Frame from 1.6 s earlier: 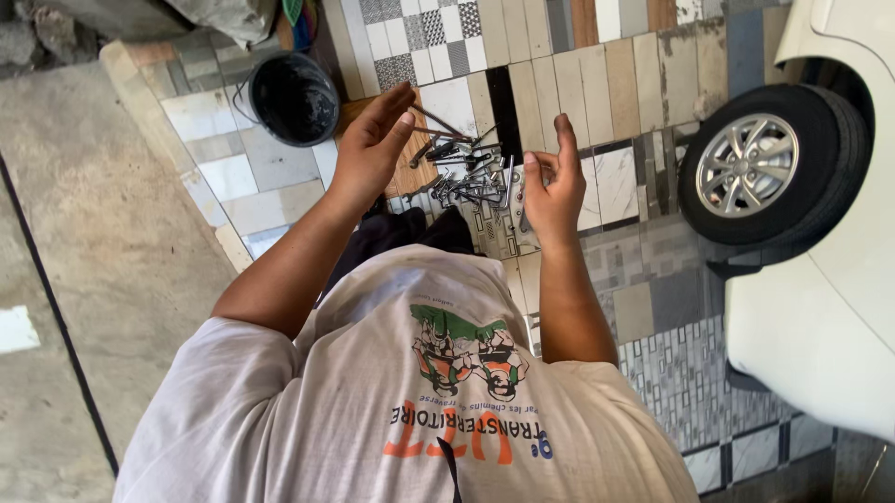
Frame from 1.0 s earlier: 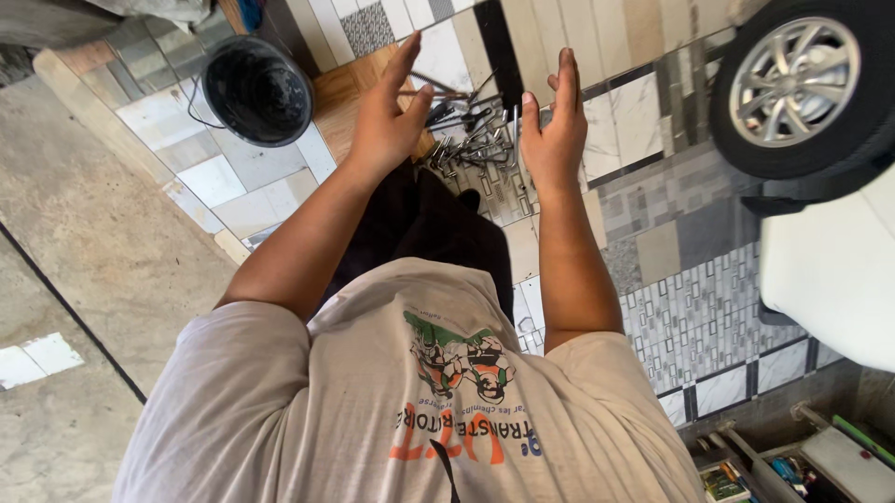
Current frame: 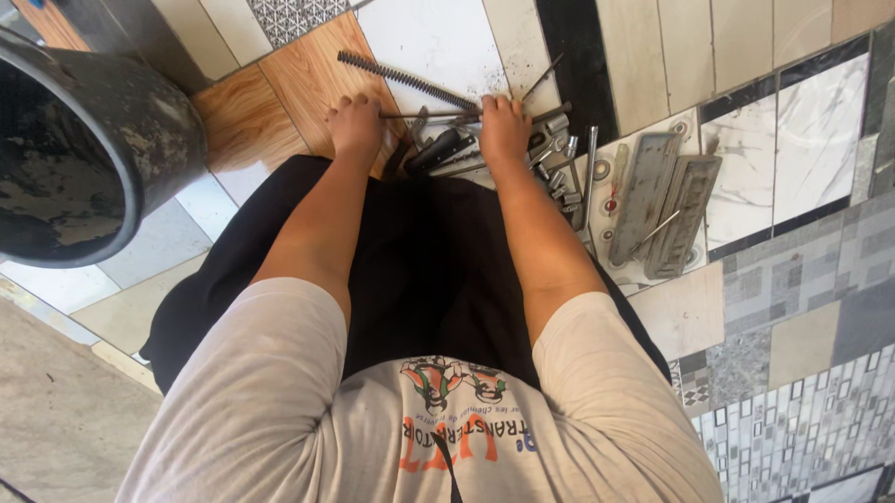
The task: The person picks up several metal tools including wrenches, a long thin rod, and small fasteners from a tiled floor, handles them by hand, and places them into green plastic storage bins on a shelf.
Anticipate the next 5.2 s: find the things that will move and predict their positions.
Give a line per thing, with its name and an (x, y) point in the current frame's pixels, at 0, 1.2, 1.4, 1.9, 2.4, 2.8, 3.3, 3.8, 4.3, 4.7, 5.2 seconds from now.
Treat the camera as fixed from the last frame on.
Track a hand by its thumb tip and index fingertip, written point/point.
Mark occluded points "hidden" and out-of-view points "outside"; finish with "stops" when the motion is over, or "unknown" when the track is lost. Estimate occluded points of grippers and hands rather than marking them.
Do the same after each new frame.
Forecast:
long thin rusty metal blades: (434, 113) hidden hidden hidden hidden outside outside outside outside outside outside

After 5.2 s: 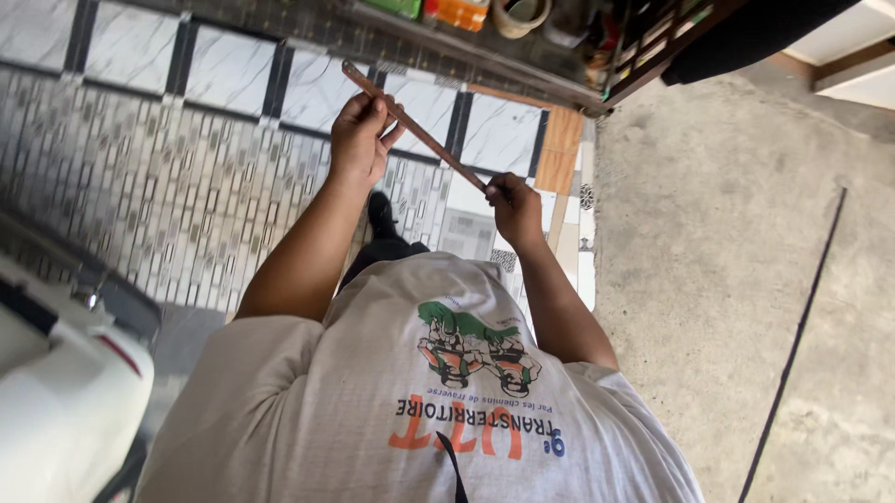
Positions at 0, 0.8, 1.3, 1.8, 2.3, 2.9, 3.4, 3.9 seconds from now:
long thin rusty metal blades: (418, 130) outside outside outside outside outside outside outside
left hand: (382, 102)/(380, 100) outside outside outside outside outside outside outside
right hand: (489, 187)/(490, 189) (511, 47)/(505, 50) outside outside outside outside outside outside

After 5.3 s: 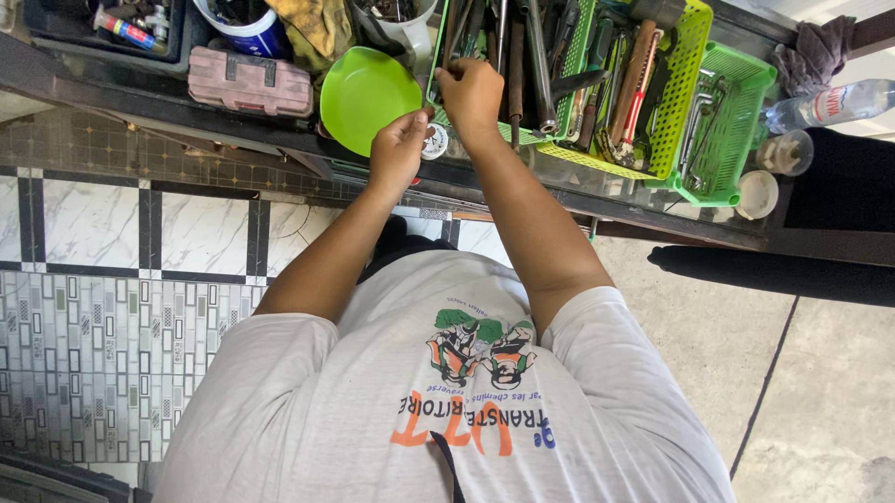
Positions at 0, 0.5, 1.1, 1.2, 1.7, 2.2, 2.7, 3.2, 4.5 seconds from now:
left hand: (423, 117)/(431, 111) (422, 121)/(423, 119) (427, 123)/(427, 123) (429, 120)/(428, 119) (513, 137)/(516, 89) (640, 256)/(660, 218) (728, 434)/(752, 406) outside outside
right hand: (438, 70)/(448, 70) (429, 83)/(442, 68) (422, 101)/(433, 84) (424, 103)/(434, 81) (543, 159)/(606, 125) (660, 296)/(730, 310) (701, 489)/outside outside outside

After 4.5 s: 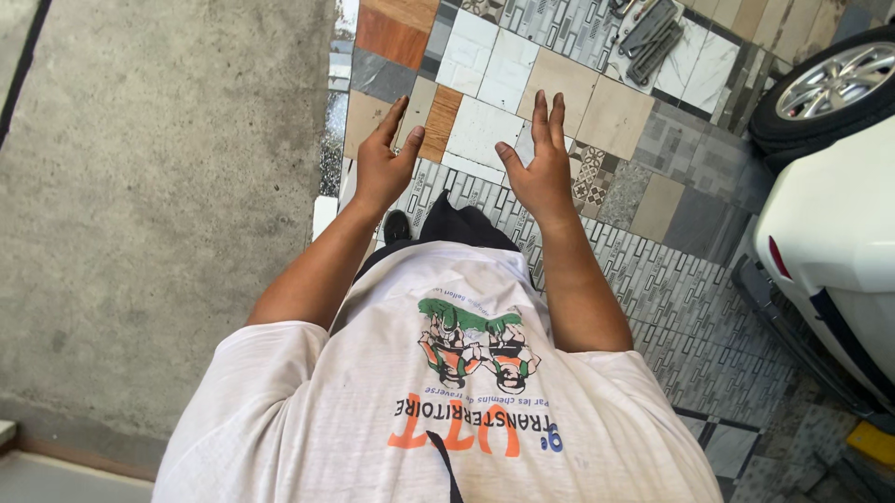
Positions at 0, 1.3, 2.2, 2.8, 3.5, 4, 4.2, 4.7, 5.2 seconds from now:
left hand: (421, 131)/(404, 98) outside outside outside outside outside outside outside outside
right hand: (499, 146)/(545, 91) outside outside outside outside outside outside outside outside

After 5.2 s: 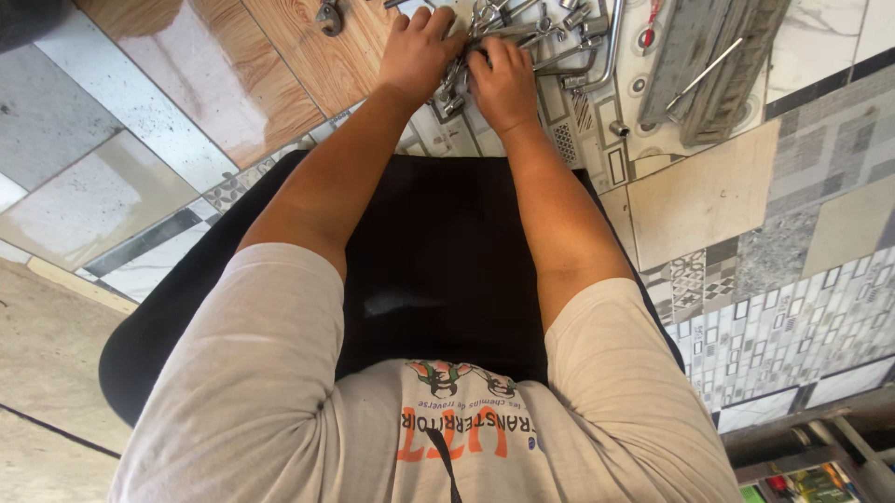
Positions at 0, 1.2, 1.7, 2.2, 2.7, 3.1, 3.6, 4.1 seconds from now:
small bunch of thin bent metal tools: (463, 59) hidden hidden hidden outside outside outside outside

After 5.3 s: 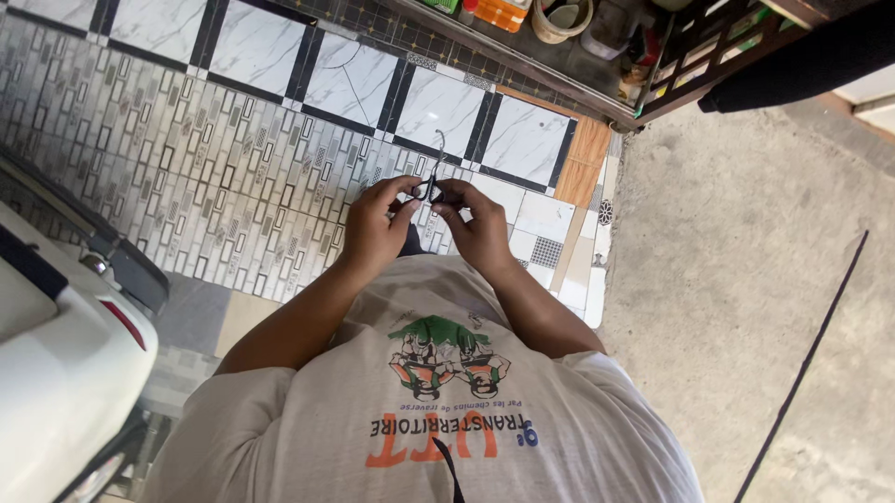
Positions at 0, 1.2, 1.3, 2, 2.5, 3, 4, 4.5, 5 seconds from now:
small bunch of thin bent metal tools: (432, 179) outside outside outside outside hidden hidden hidden hidden
left hand: (418, 202)/(416, 178) outside outside outside outside outside outside (726, 17)/(728, 125) (607, 303)/(615, 331)
right hand: (434, 207)/(442, 185) outside outside outside outside outside (608, 48)/(630, 65) (587, 235)/(606, 252) (513, 343)/(513, 374)

